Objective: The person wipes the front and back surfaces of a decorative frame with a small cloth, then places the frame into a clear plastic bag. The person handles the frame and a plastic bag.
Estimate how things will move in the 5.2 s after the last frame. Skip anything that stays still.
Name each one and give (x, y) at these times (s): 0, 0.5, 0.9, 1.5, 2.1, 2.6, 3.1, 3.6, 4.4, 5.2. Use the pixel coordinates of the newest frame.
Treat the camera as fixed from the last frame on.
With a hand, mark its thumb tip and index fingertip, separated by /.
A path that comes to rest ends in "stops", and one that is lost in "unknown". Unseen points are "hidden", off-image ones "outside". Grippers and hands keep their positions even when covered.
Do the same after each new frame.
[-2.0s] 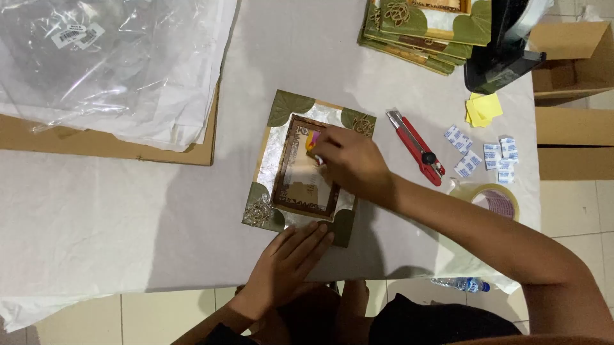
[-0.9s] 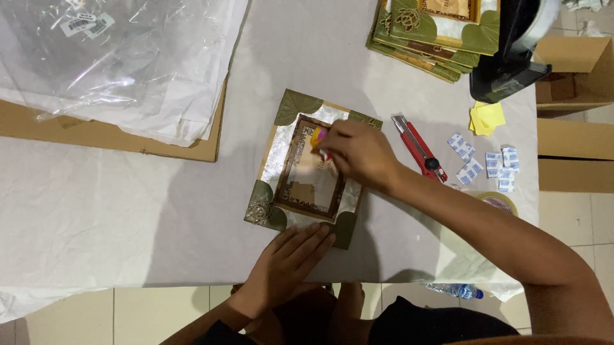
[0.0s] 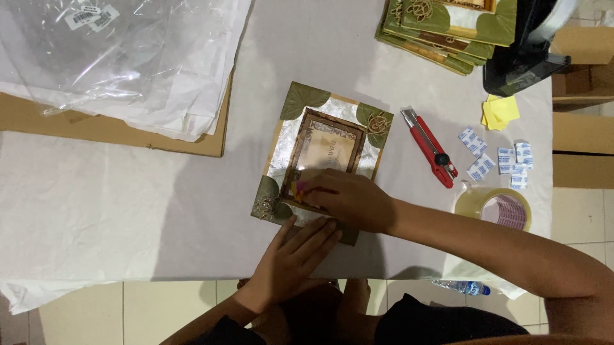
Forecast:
small multicolored cloth: (299, 190) (308, 126) (298, 159) (287, 189) (306, 123) (326, 128) (336, 135) (313, 124) (335, 143) (322, 188)
right hand: (316, 200)/(304, 199) (323, 141)/(311, 126) (312, 164)/(298, 161) (295, 191)/(290, 188) (310, 123)/(310, 126) (332, 135)/(343, 144) (355, 144)/(347, 137) (318, 133)/(326, 139) (359, 157)/(348, 149) (341, 202)/(323, 192)

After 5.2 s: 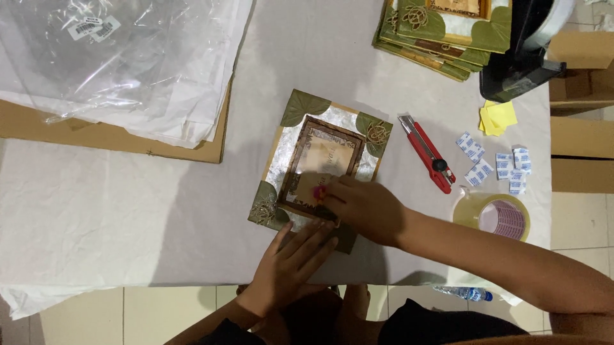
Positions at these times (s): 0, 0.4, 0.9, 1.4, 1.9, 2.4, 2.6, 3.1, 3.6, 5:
small multicolored cloth: (320, 194) (338, 140) (328, 163) (315, 202) (334, 139) (310, 180) (302, 198) (309, 151) (302, 144) (290, 171)
right hand: (340, 207)/(321, 197) (356, 151)/(352, 147) (334, 178)/(336, 172) (335, 215)/(320, 206) (346, 149)/(346, 146) (323, 196)/(319, 186) (321, 214)/(311, 207) (319, 153)/(318, 158) (311, 156)/(310, 151) (306, 176)/(307, 184)

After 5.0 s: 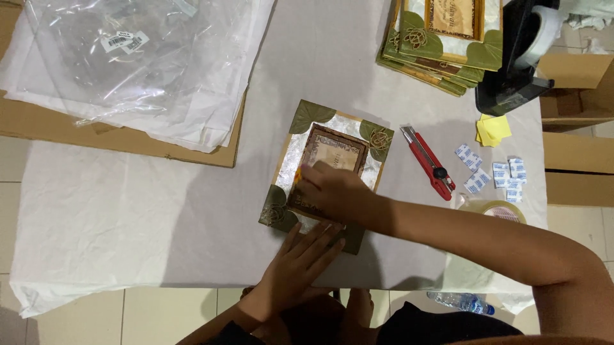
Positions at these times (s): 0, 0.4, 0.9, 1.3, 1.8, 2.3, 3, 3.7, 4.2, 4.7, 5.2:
small multicolored cloth: (298, 176) (293, 192) (315, 134) (302, 177) (315, 109) (290, 128) (302, 105) (274, 193) (283, 151) (294, 120) (272, 192)
right hand: (314, 181)/(314, 188) (305, 201)/(292, 197) (325, 148)/(325, 144) (314, 182)/(312, 191) (328, 119)/(313, 111) (306, 144)/(288, 139) (320, 115)/(301, 110) (300, 193)/(286, 202) (304, 153)/(282, 158) (307, 127)/(294, 126) (290, 199)/(281, 200)

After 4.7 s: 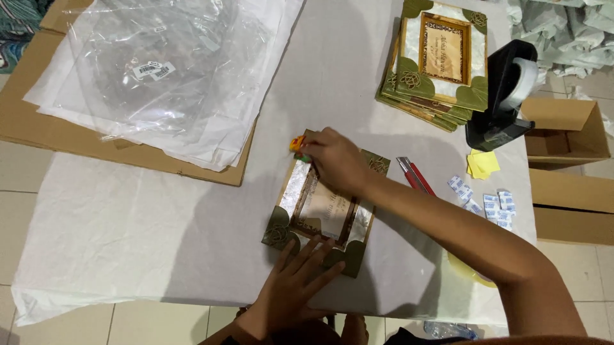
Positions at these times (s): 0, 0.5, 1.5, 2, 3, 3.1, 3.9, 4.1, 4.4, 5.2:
small multicolored cloth: (298, 146) (273, 212) (324, 141) (350, 150) (329, 148) (336, 150) (314, 144) (327, 149) (341, 156) (321, 141)
right hand: (310, 153)/(297, 152) (290, 220)/(281, 220) (336, 150)/(324, 143) (367, 158)/(350, 154) (345, 162)/(334, 154) (352, 167)/(341, 157) (331, 153)/(319, 149) (340, 158)/(330, 153) (341, 176)/(345, 165) (331, 140)/(324, 134)

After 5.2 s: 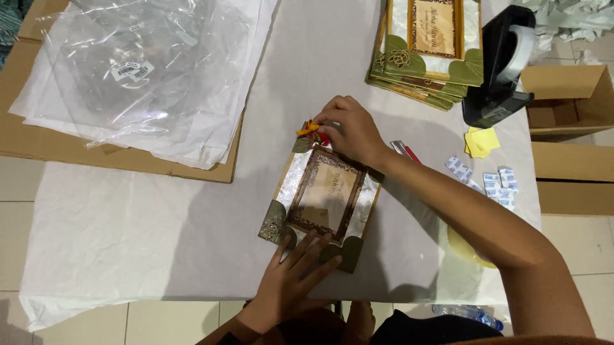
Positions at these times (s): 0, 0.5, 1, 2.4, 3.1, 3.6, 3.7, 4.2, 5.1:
small multicolored cloth: (311, 130) (321, 142) (348, 157) (346, 150) (384, 155) (376, 162) (394, 142) (380, 160) (380, 136)
right hand: (322, 128)/(313, 122) (321, 149)/(326, 145) (358, 155)/(354, 162) (359, 151)/(349, 158) (385, 154)/(386, 148) (375, 172)/(371, 163) (393, 144)/(389, 134) (374, 172)/(372, 151) (375, 133)/(373, 126)

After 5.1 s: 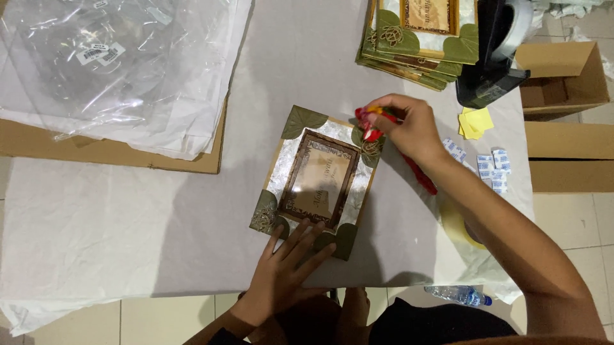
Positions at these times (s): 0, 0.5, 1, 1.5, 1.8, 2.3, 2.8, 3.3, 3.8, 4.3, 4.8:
small multicolored cloth: (372, 121) (336, 140) (316, 124) (324, 134) (339, 142) (318, 124) (327, 140) (356, 149) (346, 168) (349, 174) (351, 162)
right hand: (367, 118)/(365, 111) (344, 140)/(326, 137) (321, 123)/(310, 121) (343, 142)/(325, 134) (359, 144)/(336, 141) (331, 127)/(313, 122) (335, 145)/(324, 138) (366, 149)/(352, 141) (356, 173)/(341, 164) (358, 182)/(345, 171) (364, 166)/(347, 159)

